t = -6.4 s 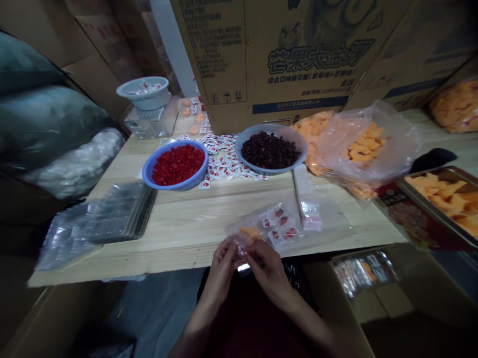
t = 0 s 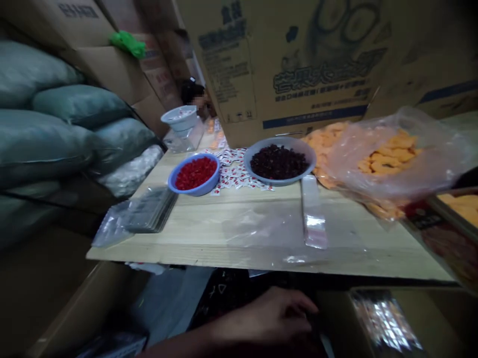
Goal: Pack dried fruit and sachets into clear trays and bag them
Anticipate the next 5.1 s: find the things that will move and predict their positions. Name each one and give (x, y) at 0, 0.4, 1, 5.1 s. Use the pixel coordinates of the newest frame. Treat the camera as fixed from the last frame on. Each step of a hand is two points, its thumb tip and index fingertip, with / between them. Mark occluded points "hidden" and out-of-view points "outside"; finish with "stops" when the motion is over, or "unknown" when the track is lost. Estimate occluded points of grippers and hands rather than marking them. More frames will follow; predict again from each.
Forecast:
flat clear plastic bag: (276, 235) (255, 244) (283, 235) hidden
left hand: (315, 333)/(325, 318) (209, 267)/(219, 256) (297, 246)/(300, 222) (91, 211)/(101, 213)

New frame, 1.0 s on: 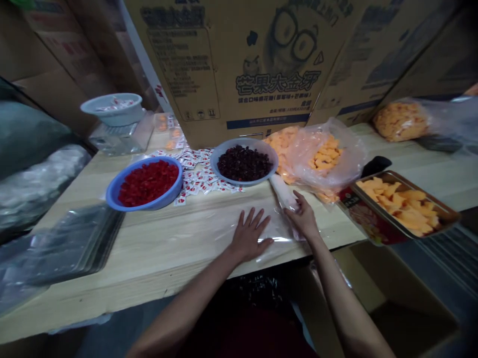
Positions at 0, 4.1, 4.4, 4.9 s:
stack of long narrow plastic bags: (288, 204) hidden (281, 213) (281, 213)
clear compartment tray: hidden (9, 249) (201, 252) (209, 239)
left hand: (273, 241)/(273, 218) outside (150, 251)/(160, 258) (158, 196)/(158, 196)

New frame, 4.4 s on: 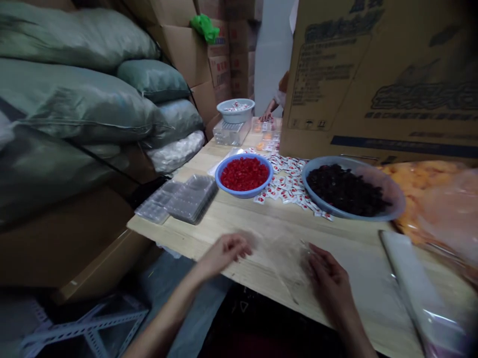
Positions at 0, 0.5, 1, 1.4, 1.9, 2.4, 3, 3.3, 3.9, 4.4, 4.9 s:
clear compartment tray: (276, 259) (288, 250) stops
red dried fruit piece: hidden hidden (259, 182) (278, 206) (307, 243) stops
dark dried fruit piece: hidden hidden hidden (329, 237) (311, 253) (309, 247) stops
red dried fruit piece: hidden hidden hidden hidden hidden hidden (267, 189) (307, 258) (303, 256) stops
dark dried fruit piece: hidden hidden hidden hidden hidden hidden hidden (359, 211) (330, 237) (307, 258) (307, 258)
left hand: (247, 235)/(248, 244) (247, 187)/(247, 187) (262, 186)/(262, 182) (315, 254)/(315, 256) (261, 186)/(261, 184) (251, 187)/(250, 188) (268, 192)/(268, 189) (313, 259)/(315, 262) (254, 186)/(253, 182) (254, 175)/(252, 174) (316, 277)/(320, 280)
right hand: (307, 256)/(307, 246) (340, 227)/(336, 219) (339, 199)/(335, 195) (338, 241)/(336, 239) (320, 254)/(312, 249) (307, 286)/(299, 280) (357, 206)/(352, 204) (357, 214)/(355, 214) (306, 259)/(299, 255) (324, 286)/(317, 274) (327, 291)/(319, 276)

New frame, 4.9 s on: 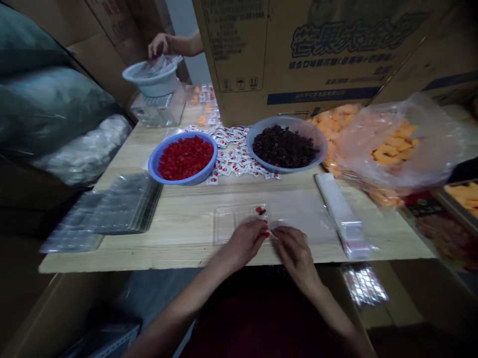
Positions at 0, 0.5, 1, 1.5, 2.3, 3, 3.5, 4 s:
white sachet with red print: hidden hidden (239, 187) (242, 215) stops
white sachet with red print: hidden hidden (271, 176) (277, 182) (243, 233) stops
left hand: (268, 236)/(272, 236) (242, 180)/(238, 174) (237, 188)/(239, 189) (240, 207)/(242, 204) (240, 229)/(243, 230) (204, 219)/(201, 213) unknown
right hand: (278, 243)/(271, 234) (271, 246)/(262, 238) (276, 187)/(271, 181) (286, 187)/(281, 185) (256, 245)/(250, 237) (455, 169)/(454, 169) (379, 157)/(376, 156) (412, 152)/(406, 158)

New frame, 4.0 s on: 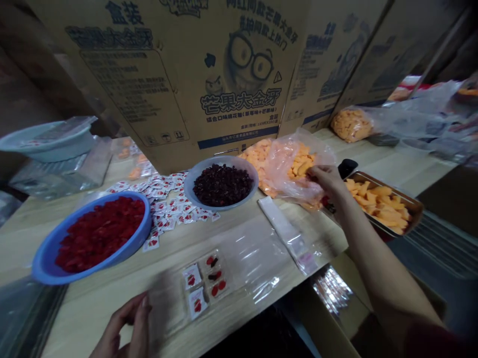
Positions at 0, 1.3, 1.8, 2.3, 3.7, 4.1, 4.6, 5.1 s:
orange dried mango piece: (309, 173) (170, 295) (172, 295) (173, 295) (172, 312) (173, 316) (174, 322) (174, 322)
orange dried mango piece: hidden hidden hidden (358, 189) (174, 291) (176, 297) stops
left hand: (150, 304)/(142, 294) (166, 297)/(168, 290) unknown
right hand: (310, 170)/(308, 175) (293, 258)/(286, 250) (367, 185)/(370, 188) (354, 193)/(358, 194) (177, 316)/(177, 318) (196, 265)/(176, 271) (213, 278)/(214, 266) (222, 283)/(223, 273)

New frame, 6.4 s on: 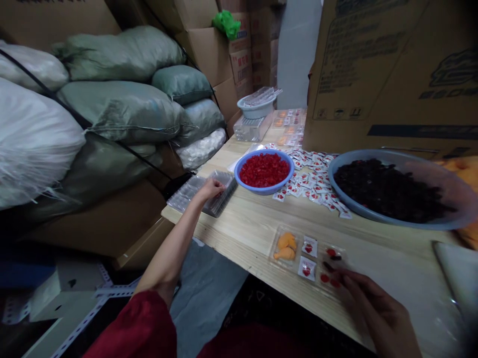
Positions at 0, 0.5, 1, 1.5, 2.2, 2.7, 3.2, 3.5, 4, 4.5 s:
flat clear plastic bag: (400, 283) (400, 283) (400, 283) (400, 283) (400, 283) (400, 283) (400, 283) (400, 283) (400, 283) (387, 278)
clear compartment tray: (307, 258) (307, 258) (307, 258) (307, 258) (307, 258) (308, 254) (304, 263) (310, 271) (319, 277) (298, 249)
clear tray lid: hidden hidden hidden (213, 190) (308, 256) (308, 251) (304, 262) (311, 270) (322, 276) (300, 248)
red dried fruit piece: (331, 253) (331, 253) (331, 253) (331, 253) (332, 251) (332, 250) (329, 258) (340, 269) (349, 266) (321, 237)
dark dried fruit piece: (336, 258) (336, 258) (336, 258) (336, 258) (337, 256) (337, 255) (334, 264) (332, 258) (328, 248) (325, 239)
dark dried fruit piece: (329, 266) (329, 266) (329, 266) (329, 266) (331, 265) (332, 264) (330, 275) (340, 285) (350, 285) (325, 251)
red dried fruit piece: (324, 277) (324, 277) (324, 277) hidden hidden (324, 274) (320, 284) (328, 289) (343, 299) (320, 262)
red dried fruit piece: (334, 282) (334, 282) hidden hidden hidden (334, 280) (331, 290) (340, 295) (356, 304) (329, 262)
white sachet with red print: (310, 247) (310, 247) (310, 247) (310, 247) (310, 247) (310, 244) (306, 253) (314, 260) (320, 262) (298, 239)
white sachet with red print: (306, 268) (306, 268) (306, 268) (306, 268) (306, 268) (306, 264) (302, 274) (306, 281) (317, 291) (301, 261)
orange dried mango piece: (285, 255) (285, 255) (285, 255) (285, 255) (285, 255) (287, 249) (281, 258) (284, 259) (292, 276) (278, 257)
orange dried mango piece: (287, 242) (287, 242) (287, 242) (287, 242) (287, 242) (289, 238) (285, 246) (288, 248) (293, 256) (276, 242)
left hand: (229, 188)/(224, 191) (226, 191)/(224, 192) (224, 192)/(223, 193) (217, 183)/(217, 185) (280, 241)/(276, 226) (289, 226)/(286, 219) (283, 239)/(280, 226) (286, 240)/(279, 225) (304, 268)/(306, 259) (286, 253)/(288, 245)
right hand: (347, 283)/(337, 271) (348, 287)/(339, 277) (333, 281)/(327, 273) (325, 283)/(318, 272) (344, 270)/(347, 252) (347, 267)/(350, 251) (343, 275)/(351, 258) (350, 278)/(362, 259) (365, 272)/(362, 253) (381, 294)/(387, 286)

